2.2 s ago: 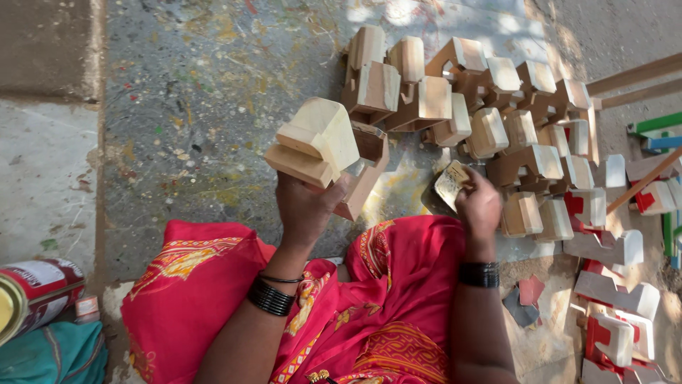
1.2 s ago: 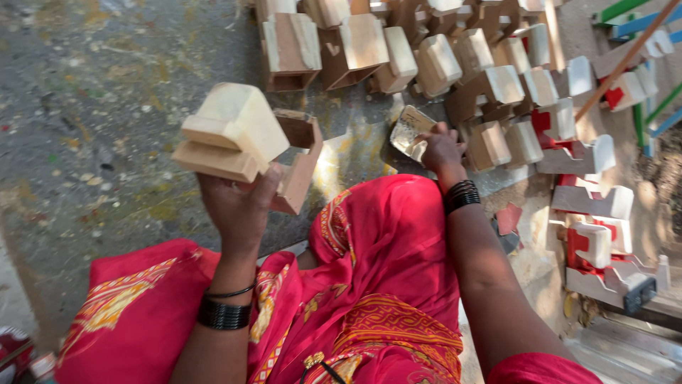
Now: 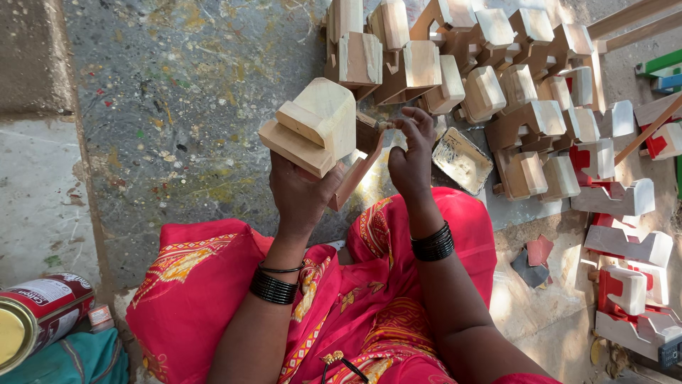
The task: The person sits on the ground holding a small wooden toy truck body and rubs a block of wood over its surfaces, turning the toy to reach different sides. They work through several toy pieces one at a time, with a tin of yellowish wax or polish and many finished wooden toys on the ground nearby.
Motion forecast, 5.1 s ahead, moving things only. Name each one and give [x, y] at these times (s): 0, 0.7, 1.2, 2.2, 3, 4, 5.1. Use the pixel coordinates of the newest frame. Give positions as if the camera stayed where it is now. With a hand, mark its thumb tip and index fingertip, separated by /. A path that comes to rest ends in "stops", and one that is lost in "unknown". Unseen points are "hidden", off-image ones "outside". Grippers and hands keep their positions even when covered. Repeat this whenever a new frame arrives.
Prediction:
unpainted wooden toy truck body: [322, 137] [324, 136] [328, 135] [334, 137] [329, 134] [327, 133] [336, 133]
left hand: [340, 166]/[301, 135] [342, 164]/[299, 132] [347, 162]/[302, 129] [349, 167]/[312, 133] [343, 165]/[306, 131] [343, 159]/[296, 127] [340, 156]/[314, 118]
right hand: [400, 152]/[390, 125] [401, 151]/[388, 129] [403, 139]/[388, 124] [402, 129]/[376, 119] [426, 151]/[400, 127] [411, 148]/[387, 136] [396, 170]/[391, 138]

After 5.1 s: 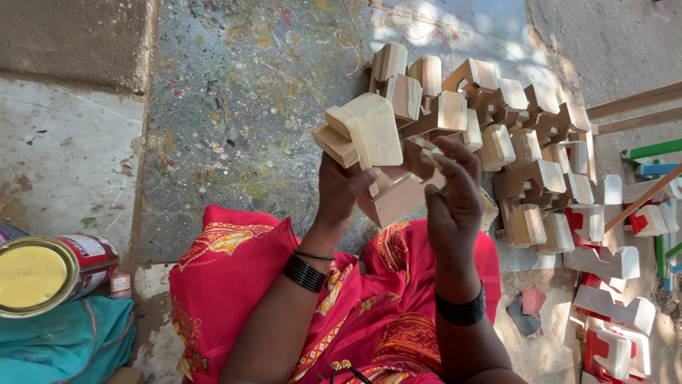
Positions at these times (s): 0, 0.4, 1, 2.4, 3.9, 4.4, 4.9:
unpainted wooden toy truck body: [373, 153] [374, 150] [361, 140] [364, 143] [375, 163] [389, 166] [386, 153]
left hand: [375, 172]/[355, 137] [374, 174]/[366, 141] [369, 164]/[347, 139] [368, 164]/[352, 138] [356, 178]/[346, 151] [367, 183]/[364, 150] [387, 186]/[381, 148]
right hand: [426, 191]/[432, 159] [402, 200]/[383, 165] [335, 211]/[365, 158] [350, 206]/[344, 172] [498, 200]/[496, 202] [580, 212]/[602, 192] [461, 217]/[455, 196]

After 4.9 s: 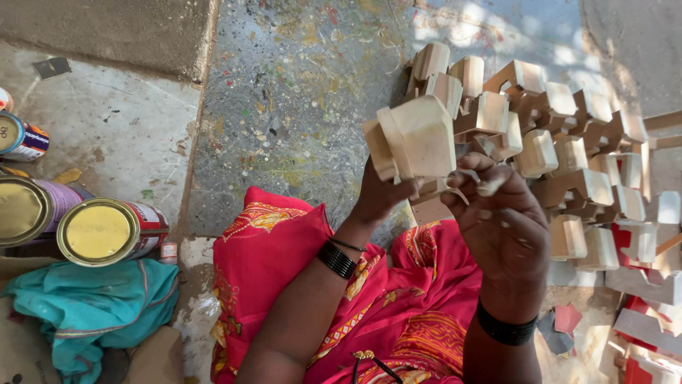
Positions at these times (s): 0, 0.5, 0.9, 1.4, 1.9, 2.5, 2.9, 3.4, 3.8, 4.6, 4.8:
unpainted wooden toy truck body: [421, 149] [404, 135] [403, 131] [403, 129] [405, 130] [408, 134] [407, 139] [419, 145] [410, 150] [422, 157] [425, 161]
left hand: [420, 182]/[416, 145] [419, 176]/[426, 158] [419, 175]/[426, 157] [424, 172]/[428, 156] [424, 174]/[430, 157] [426, 174]/[432, 155] [424, 173]/[422, 146] [422, 181]/[399, 132] [407, 179]/[395, 135] [420, 191]/[403, 136] [421, 194]/[406, 142]
right hand: [494, 213]/[489, 190] [565, 245]/[570, 226] [494, 229]/[477, 198] [484, 216]/[471, 197] [479, 212]/[459, 194] [488, 219]/[465, 193] [537, 222]/[538, 203] [509, 212]/[511, 177] [469, 203]/[442, 153] [470, 185]/[450, 140] [482, 180]/[465, 138]

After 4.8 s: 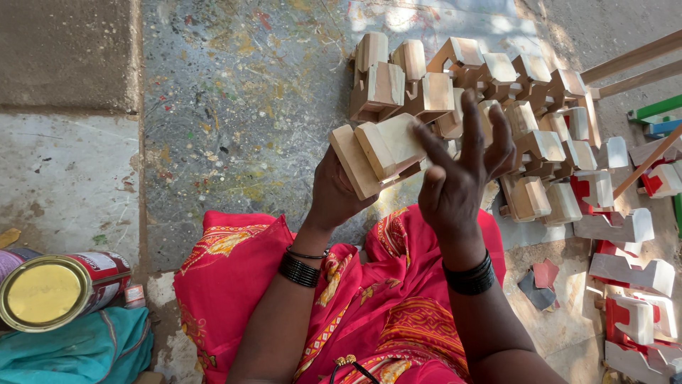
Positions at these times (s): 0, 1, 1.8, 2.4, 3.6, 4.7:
unpainted wooden toy truck body: [379, 153] [349, 145] [390, 128] [369, 141] [363, 146] [309, 133]
left hand: [382, 186]/[358, 137] [361, 174]/[360, 160] [362, 192]/[352, 167] [357, 199]/[362, 156] [354, 197]/[357, 158] [307, 159]/[323, 143]
right hand: [429, 165]/[410, 125] [407, 168]/[441, 140] [452, 163]/[467, 127] [429, 158]/[404, 151] [419, 163]/[391, 158] [465, 155]/[472, 123]

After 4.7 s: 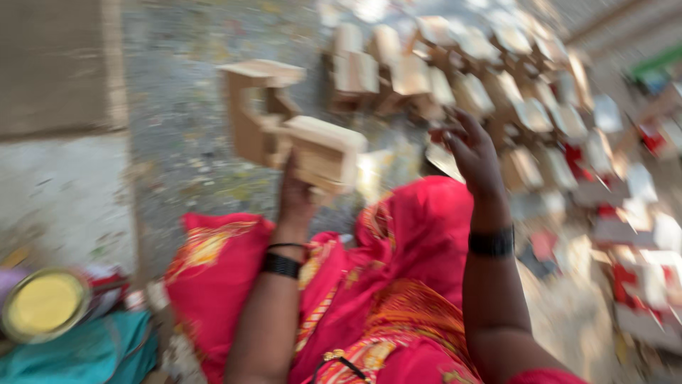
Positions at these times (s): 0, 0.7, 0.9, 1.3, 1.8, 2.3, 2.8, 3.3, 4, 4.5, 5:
unpainted wooden toy truck body: [290, 130] [254, 134] [259, 134] [272, 129] [286, 152] [286, 155] [295, 149] [293, 147] [294, 147] [296, 145] [290, 147]
left hand: [290, 155]/[306, 139] [248, 164]/[268, 146] [252, 164]/[273, 146] [261, 155]/[285, 136] [265, 166]/[303, 140] [261, 165]/[294, 141] [274, 163]/[311, 145] [273, 165]/[307, 145] [276, 166]/[308, 146] [280, 164]/[310, 145] [272, 166]/[299, 146]
right hand: [445, 133]/[448, 101] [460, 181]/[441, 166] [457, 179]/[437, 165] [470, 147]/[463, 146] [416, 173]/[401, 151] [359, 197]/[350, 152] [374, 202]/[352, 159] [375, 200]/[353, 162] [378, 205]/[348, 171] [376, 214]/[347, 179] [393, 188]/[357, 159]

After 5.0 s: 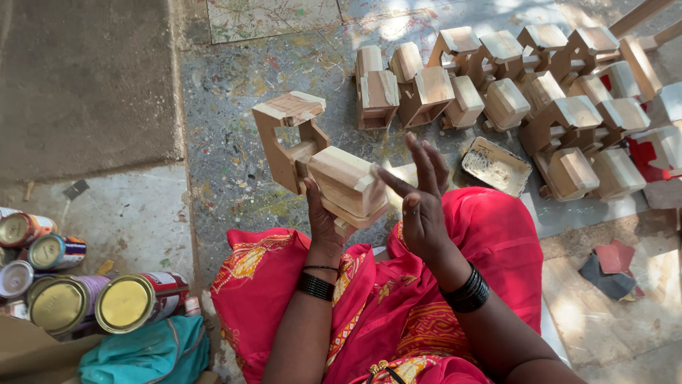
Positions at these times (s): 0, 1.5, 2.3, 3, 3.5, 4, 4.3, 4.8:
unpainted wooden toy truck body: [322, 164] [297, 166] [315, 173] [309, 172] [303, 173] stops
left hand: [305, 183]/[332, 163] [282, 187]/[300, 167] [290, 180]/[334, 171] [287, 184]/[334, 172] [293, 188]/[327, 173] stops
right hand: [413, 197]/[380, 171] [500, 188]/[482, 174] [439, 186]/[435, 158] [390, 207]/[358, 188] [377, 203]/[343, 186] [372, 200]/[342, 192] [372, 200]/[340, 182] [373, 211]/[346, 192]

